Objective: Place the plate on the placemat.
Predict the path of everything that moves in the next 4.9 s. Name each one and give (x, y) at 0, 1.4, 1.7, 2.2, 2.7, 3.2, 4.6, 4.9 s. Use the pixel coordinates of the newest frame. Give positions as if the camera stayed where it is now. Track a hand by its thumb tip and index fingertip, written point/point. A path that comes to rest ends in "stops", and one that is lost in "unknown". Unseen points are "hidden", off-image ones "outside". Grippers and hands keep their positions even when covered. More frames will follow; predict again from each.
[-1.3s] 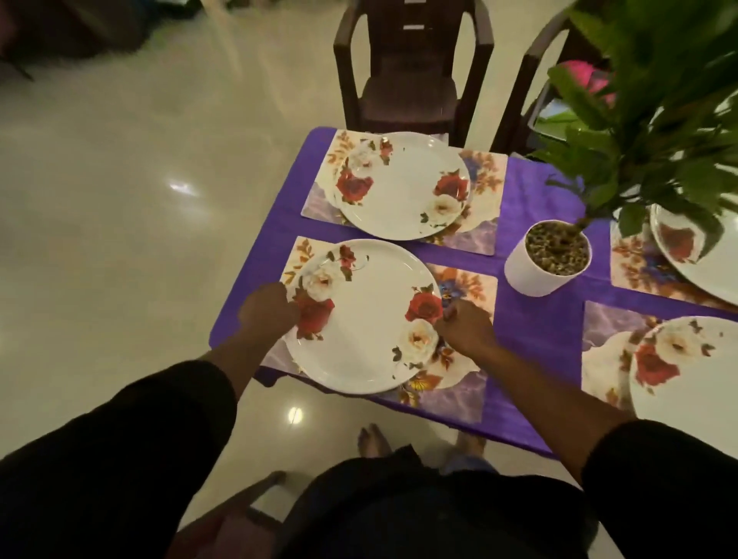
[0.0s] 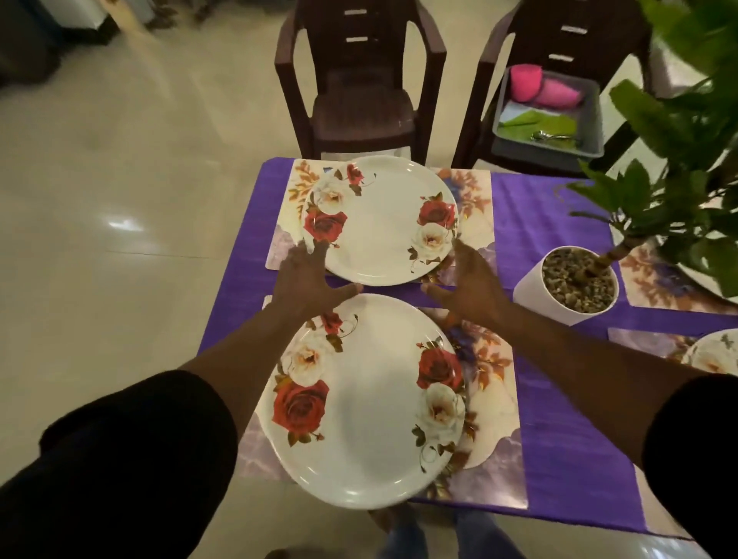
white rose-patterned plate: (382, 220) (385, 213) (361, 215) stops
left hand: (361, 286)/(324, 239) (368, 266)/(330, 230) (342, 287)/(324, 261) (371, 316)/(363, 296) (599, 388)/(622, 378) outside outside outside
right hand: (424, 286)/(454, 244) (421, 265)/(440, 228) (392, 264)/(406, 229) (417, 297)/(422, 266) (722, 376)/(707, 357) outside outside outside

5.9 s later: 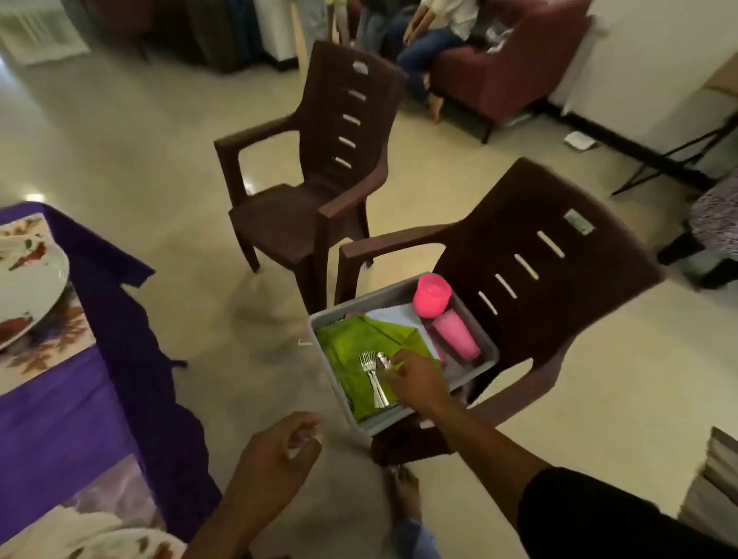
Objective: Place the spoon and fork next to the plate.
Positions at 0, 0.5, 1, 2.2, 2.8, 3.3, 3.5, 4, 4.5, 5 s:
steel spoon: hidden hidden hidden hidden hidden hidden hidden hidden (140, 536) (73, 544)
steel spoon: (385, 362) (385, 362) (393, 386) (394, 389) (384, 366) (306, 388) (241, 430) (151, 530) (128, 557) outside
left hand: (316, 445)/(322, 426) (368, 368)/(372, 370) (379, 379)/(378, 382) (383, 385)/(386, 393) (385, 350)/(390, 350) (300, 370)/(316, 363) (227, 415)/(246, 401) (118, 530)/(146, 506) outside/(113, 530) outside
right hand: (386, 376)/(391, 371) (398, 363)/(398, 359) (389, 378)/(395, 373) (389, 379)/(393, 374) (388, 356)/(389, 358) (312, 377)/(310, 377) (252, 424)/(251, 420) (151, 537)/(146, 539) (118, 551)/(111, 544) (89, 539)/(79, 532)

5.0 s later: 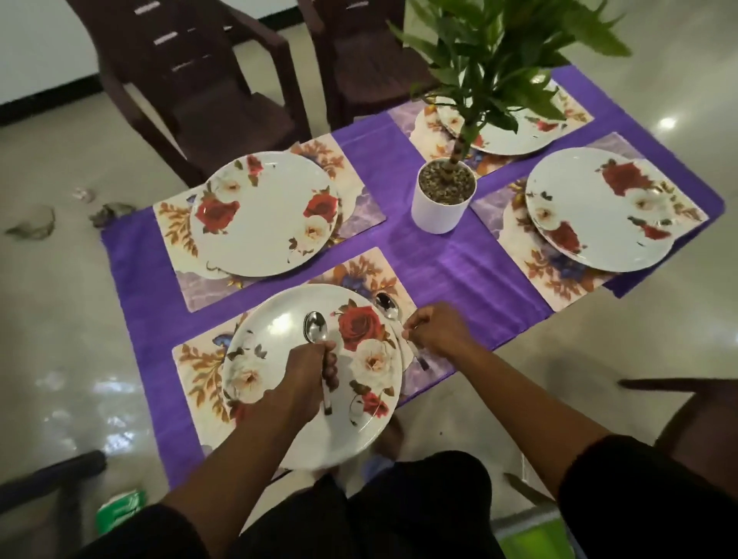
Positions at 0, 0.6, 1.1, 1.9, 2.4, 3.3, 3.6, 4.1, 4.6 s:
steel spoon: (400, 327) (394, 324) (383, 320) stops
steel spoon: hidden hidden (369, 344) (434, 293) (558, 243) (605, 181) (617, 162) (607, 178) (608, 172)
steel spoon: (319, 357) (315, 371) (352, 337) (406, 312) (492, 260) (502, 203) (504, 197) (500, 200) (556, 174)
left hand: (326, 353)/(337, 349) (320, 364)/(331, 360) (357, 323)/(371, 321) (414, 301)/(427, 299) (507, 259)/(513, 266) (522, 208)/(506, 221) (516, 208)/(511, 217) (519, 210)/(510, 220) (555, 176)/(569, 183)
right hand: (401, 338)/(407, 334) (394, 331)/(397, 325) (373, 334)/(375, 335) (448, 309)/(450, 303) (594, 247)/(592, 244) (636, 177)/(634, 172) (646, 157)/(647, 153) (645, 167)/(644, 166) (652, 136)/(652, 140)

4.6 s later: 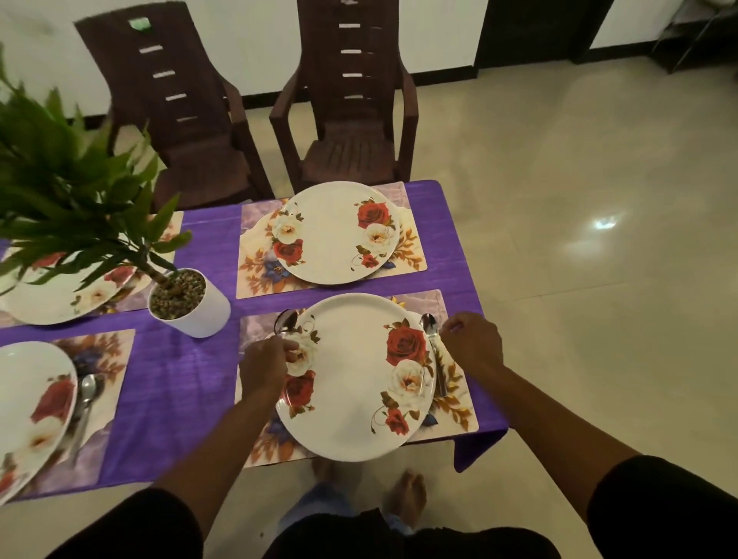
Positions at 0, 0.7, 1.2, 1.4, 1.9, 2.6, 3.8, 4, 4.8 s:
steel spoon: hidden (367, 289) (352, 269) (329, 252) (257, 259) (259, 248) (271, 245) (271, 245) (282, 242)
steel spoon: (284, 334) (351, 317) (306, 300) (269, 313) (227, 296) (231, 295) (228, 296) (228, 297) (260, 337)
left hand: (279, 336)/(300, 348) (360, 294)/(375, 304) (314, 302)/(329, 305) (281, 316)/(293, 314) (234, 294)/(241, 295) (233, 298)/(235, 293) unknown
right hand: (446, 328)/(445, 334) (374, 270)/(378, 264) (380, 229)/(377, 230) (354, 246)/(358, 245) (257, 279)/(253, 280) (245, 265)/(244, 263) (258, 268)/(259, 268) (255, 267)/(254, 267) (264, 305)/(264, 313)

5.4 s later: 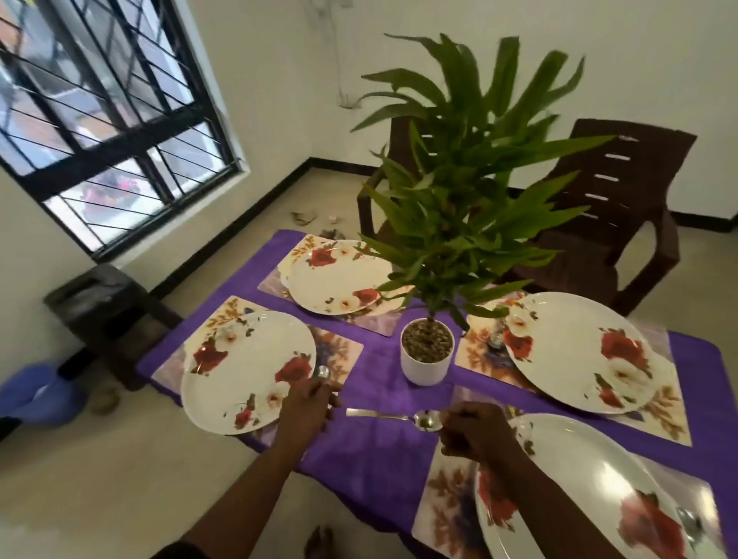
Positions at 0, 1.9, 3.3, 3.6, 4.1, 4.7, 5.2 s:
steel spoon: (398, 417) (291, 273) stops
left hand: (328, 386)/(341, 395) (246, 306)/(247, 286) (247, 297)/(250, 281) (245, 299)/(249, 283) (250, 287)/(250, 271) (279, 293)/(278, 259) (281, 291)/(280, 259)
right hand: (444, 423)/(441, 426) (254, 287)/(278, 277) (277, 306)/(264, 281) (261, 278)/(272, 290) (276, 279)/(280, 275) (354, 304)/(358, 306) (364, 301)/(359, 301)

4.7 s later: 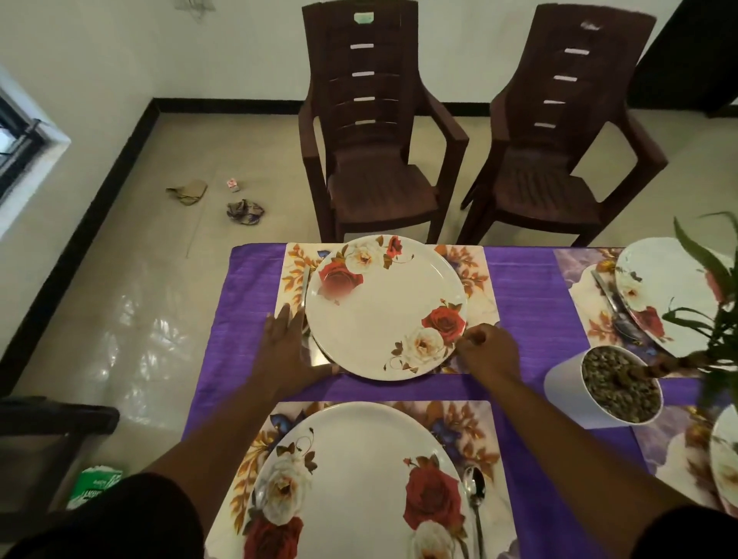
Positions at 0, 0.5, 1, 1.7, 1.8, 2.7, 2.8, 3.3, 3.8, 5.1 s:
steel spoon: (304, 295) (304, 295) (304, 295) (302, 303) (299, 302) (304, 300) (304, 300) (318, 309) (318, 309) hidden
left hand: (343, 365)/(302, 303) (347, 360)/(305, 302) (329, 339)/(292, 308) (304, 334)/(288, 313) (302, 334)/(285, 313) (306, 327)/(291, 310) (306, 327)/(291, 311) (303, 353)/(279, 325) (282, 525)/(264, 494) outside
right hand: (462, 340)/(464, 339) (468, 329)/(464, 331) (471, 328)/(470, 329) (466, 333)/(465, 329) (464, 332)/(462, 329) (465, 332)/(464, 333) (465, 332)/(465, 333) (485, 340)/(479, 340) (340, 445)/(336, 434) outside

